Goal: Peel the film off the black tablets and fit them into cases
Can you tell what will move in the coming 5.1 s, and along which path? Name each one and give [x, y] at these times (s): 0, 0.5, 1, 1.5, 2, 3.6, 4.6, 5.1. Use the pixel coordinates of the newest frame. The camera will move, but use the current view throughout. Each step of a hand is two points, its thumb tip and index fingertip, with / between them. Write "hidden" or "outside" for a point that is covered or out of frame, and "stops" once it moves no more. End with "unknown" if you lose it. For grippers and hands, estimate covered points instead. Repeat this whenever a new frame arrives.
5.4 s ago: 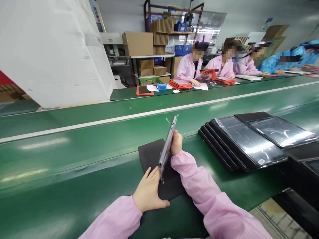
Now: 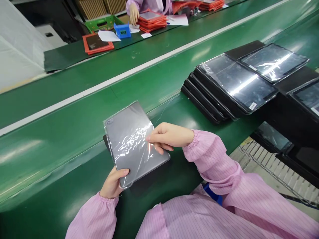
gray-backed tablet in clear film: [136, 143] [137, 144] [134, 143] [136, 143] [149, 137] [146, 139] [270, 65] [251, 74]
black foam pad: [142, 166] [142, 166] [142, 166] [142, 166] [142, 166] [157, 155] [257, 80] [241, 86]
left hand: [130, 168]/[132, 154] [129, 168]/[133, 154] [130, 168]/[132, 154] [131, 169]/[133, 154] [126, 164]/[126, 142] unknown
right hand: [143, 140]/[151, 151] [145, 137]/[151, 150] [165, 163]/[152, 150] [171, 143]/[165, 137] [158, 142]/[148, 135] [184, 150]/[176, 135] outside/[302, 68] [274, 92]/[262, 95]

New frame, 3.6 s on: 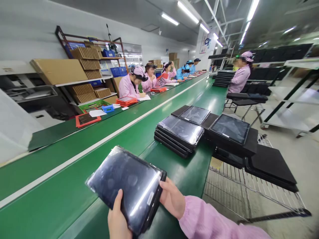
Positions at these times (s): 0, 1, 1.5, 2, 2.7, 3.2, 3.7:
gray-backed tablet in clear film: [126, 186] [183, 121] [181, 124] stops
black foam pad: [137, 199] [183, 128] [180, 130] [179, 133] stops
right hand: [155, 185]/[150, 174] [200, 119]/[196, 120] [196, 130]/[194, 132] [210, 151]/[211, 150] [252, 140]/[258, 141] [247, 143]/[253, 144] [248, 138]/[253, 140]

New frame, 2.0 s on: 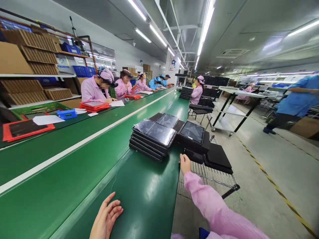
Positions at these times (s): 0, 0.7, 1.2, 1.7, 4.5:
right hand: [179, 151]/[179, 151] [205, 139]/[208, 139] [202, 141]/[205, 141] [203, 138]/[206, 138] unknown

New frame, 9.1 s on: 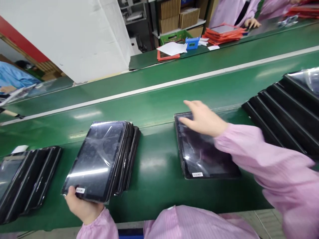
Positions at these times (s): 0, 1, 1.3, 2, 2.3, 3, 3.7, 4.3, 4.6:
black tablet with film and white label: [96, 159] [109, 167] [161, 150] [156, 148] [145, 155] [152, 153] [158, 152] stops
right hand: [178, 121]/[181, 103] [137, 122]/[144, 124] [172, 111]/[176, 115] [163, 116]/[162, 115] [150, 121]/[149, 119] [218, 122]/[218, 109] [212, 137]/[208, 123] [217, 131]/[214, 124] [211, 122]/[210, 120]

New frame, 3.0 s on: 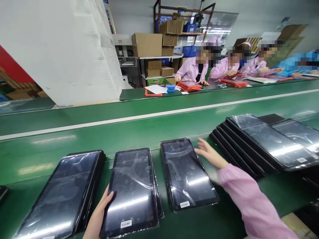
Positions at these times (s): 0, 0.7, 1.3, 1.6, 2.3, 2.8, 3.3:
black tablet with film and white label: [137, 183] [143, 181] stops
right hand: [192, 148]/[191, 137] [190, 161]/[186, 148] [193, 155]/[190, 149] [188, 148]/[187, 146] [183, 146]/[181, 141] [169, 154]/[165, 154] [170, 154]/[166, 153]

